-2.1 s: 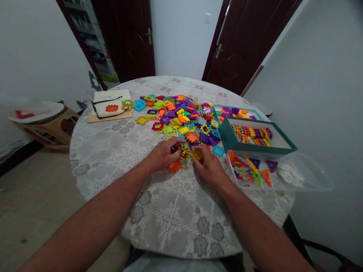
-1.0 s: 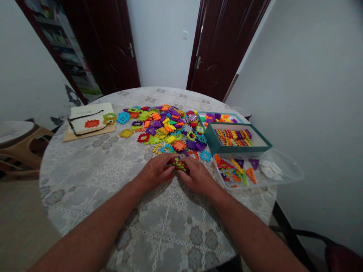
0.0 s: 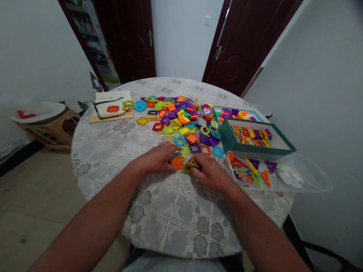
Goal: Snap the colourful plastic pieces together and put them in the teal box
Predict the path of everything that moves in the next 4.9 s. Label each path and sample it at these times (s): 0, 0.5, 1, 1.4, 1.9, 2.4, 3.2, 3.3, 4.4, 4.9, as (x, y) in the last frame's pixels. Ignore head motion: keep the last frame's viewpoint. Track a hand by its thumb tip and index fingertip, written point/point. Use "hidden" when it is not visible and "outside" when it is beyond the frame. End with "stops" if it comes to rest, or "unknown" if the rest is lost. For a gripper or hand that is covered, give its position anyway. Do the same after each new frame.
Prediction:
stack of green, orange and blue gear tiles: (188, 162) (187, 161) (186, 163) (185, 163) (188, 162) (188, 164) (188, 158) (189, 159) (236, 136) (277, 136)
left hand: (174, 170)/(183, 152) (179, 164)/(191, 152) (179, 165)/(191, 150) (176, 173)/(192, 156) (182, 165)/(189, 159) (182, 169)/(189, 160) (184, 165)/(191, 155) (185, 166)/(191, 155) (186, 163)/(190, 157) (186, 163)/(190, 157)
right hand: (194, 168)/(192, 167) (194, 168)/(189, 164) (194, 168)/(190, 166) (194, 168)/(189, 166) (196, 167)/(191, 163) (194, 168)/(189, 159) (193, 166)/(190, 158) (193, 166)/(189, 159) (237, 142)/(238, 138) (277, 137)/(285, 134)

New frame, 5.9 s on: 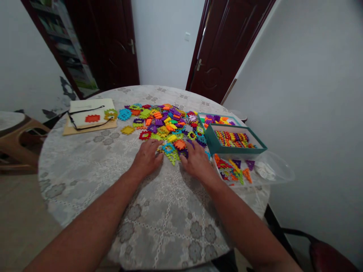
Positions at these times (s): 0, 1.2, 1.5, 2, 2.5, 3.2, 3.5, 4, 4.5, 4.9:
stack of orange, purple and blue gear tiles: hidden (169, 160) (171, 155) (171, 158) (167, 150) (171, 165) (170, 168) (170, 170) (172, 168) (170, 171)
left hand: (162, 153)/(164, 143) (166, 154)/(166, 150) (165, 153)/(164, 150) (171, 154)/(170, 153) (165, 151)/(164, 147) (168, 169)/(174, 161) (169, 172)/(171, 168) (172, 175)/(172, 170) (169, 173)/(174, 164) (171, 175)/(174, 168)
right hand: (182, 157)/(185, 144) (173, 166)/(169, 161) (180, 158)/(173, 151) (178, 163)/(170, 153) (180, 167)/(180, 159) (177, 165)/(172, 163) (190, 156)/(183, 153) (181, 166)/(182, 164) (183, 171)/(175, 171) (183, 164)/(184, 159)

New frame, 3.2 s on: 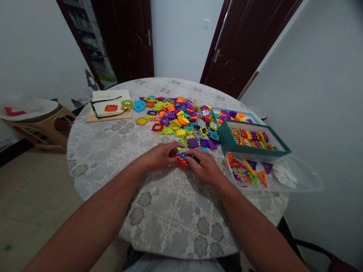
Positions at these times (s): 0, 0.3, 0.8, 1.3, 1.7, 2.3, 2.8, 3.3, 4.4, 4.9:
stack of orange, purple and blue gear tiles: (182, 159) (182, 161) (181, 163) (183, 161) (181, 164) (182, 163) (181, 163) (184, 157) (277, 133) (277, 143)
left hand: (178, 162)/(185, 154) (179, 165)/(182, 161) (182, 168)/(182, 164) (179, 166)/(184, 158) (181, 168)/(184, 162) (179, 167)/(186, 154) (179, 166)/(187, 156) (181, 164)/(189, 152) (173, 142)/(172, 139) (174, 143)/(172, 140)
right hand: (188, 158)/(182, 156) (201, 151)/(194, 147) (191, 160)/(193, 159) (193, 166)/(185, 165) (193, 159)/(194, 153) (198, 154)/(197, 155) (188, 159)/(183, 161) (183, 164)/(181, 153) (277, 133)/(283, 133) (277, 143)/(287, 140)

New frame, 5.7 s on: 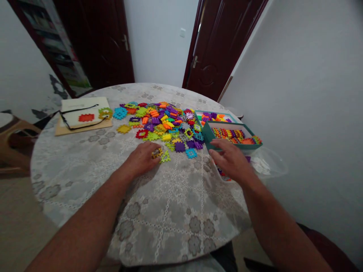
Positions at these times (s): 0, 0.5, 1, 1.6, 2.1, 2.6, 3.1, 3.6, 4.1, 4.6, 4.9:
stack of purple, yellow and blue gear tiles: hidden hidden (170, 155) (170, 153) (170, 157) (171, 155) (174, 156) (173, 160) (172, 161) (171, 162) (172, 158)
left hand: (159, 158)/(161, 149) (160, 162)/(161, 148) (161, 163)/(168, 148) (161, 159)/(170, 145) (164, 163)/(177, 147) (166, 165)/(174, 145) (165, 164)/(167, 154) (164, 164)/(169, 158) (164, 164)/(166, 162) (163, 164)/(171, 158) (163, 158)/(168, 151)
right hand: (211, 151)/(209, 145) (184, 153)/(189, 145) (177, 159)/(174, 149) (178, 153)/(179, 153) (174, 157)/(174, 154) (177, 155)/(176, 153) (182, 152)/(181, 152) (178, 157)/(177, 156) (177, 159)/(175, 156) stops

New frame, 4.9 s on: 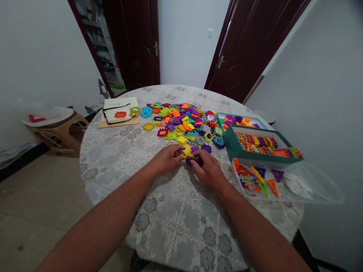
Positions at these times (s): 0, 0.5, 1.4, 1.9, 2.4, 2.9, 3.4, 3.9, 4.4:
left hand: (181, 158)/(187, 151) (182, 160)/(188, 158) (180, 161)/(187, 159) (180, 164)/(187, 160) (182, 164)/(187, 160) (180, 163)/(183, 161) (183, 160)/(191, 156) (185, 160)/(190, 155) (185, 164)/(191, 154)
right hand: (193, 162)/(192, 158) (195, 163)/(195, 160) (191, 163)/(191, 158) (193, 161)/(189, 152) (198, 165)/(201, 159) (200, 160)/(198, 160) (203, 158)/(199, 157) (204, 155)/(201, 151) (200, 168)/(189, 160)

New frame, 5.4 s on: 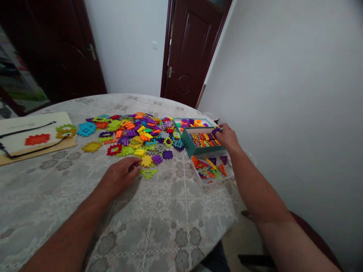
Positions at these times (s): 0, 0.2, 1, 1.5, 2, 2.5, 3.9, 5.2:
stack of purple, yellow and blue gear tiles: (217, 131) (220, 138) (220, 144) stops
small purple ridged block: (157, 159) (157, 159) (157, 159) (159, 162) (153, 168) (161, 154) hidden hidden
yellow gear piece: (147, 161) (147, 161) (147, 161) (147, 161) (145, 166) (138, 165) (132, 160) (137, 161)
lime green lattice tile: (149, 173) (149, 173) (149, 173) (149, 173) (149, 173) (149, 173) (143, 180) (142, 173)
left hand: (141, 168)/(142, 164) (140, 168)/(141, 163) (142, 176)/(146, 167) (143, 179)/(146, 172) (144, 170)/(144, 167) (134, 163)/(137, 157) (129, 163)/(130, 156) (136, 162)/(132, 157)
right hand: (218, 132)/(219, 127) (219, 140)/(222, 136) (180, 157)/(175, 151) (161, 166)/(158, 161) (151, 173)/(148, 171) (159, 159)/(155, 150) (149, 184)/(149, 180) (144, 177)/(146, 174)

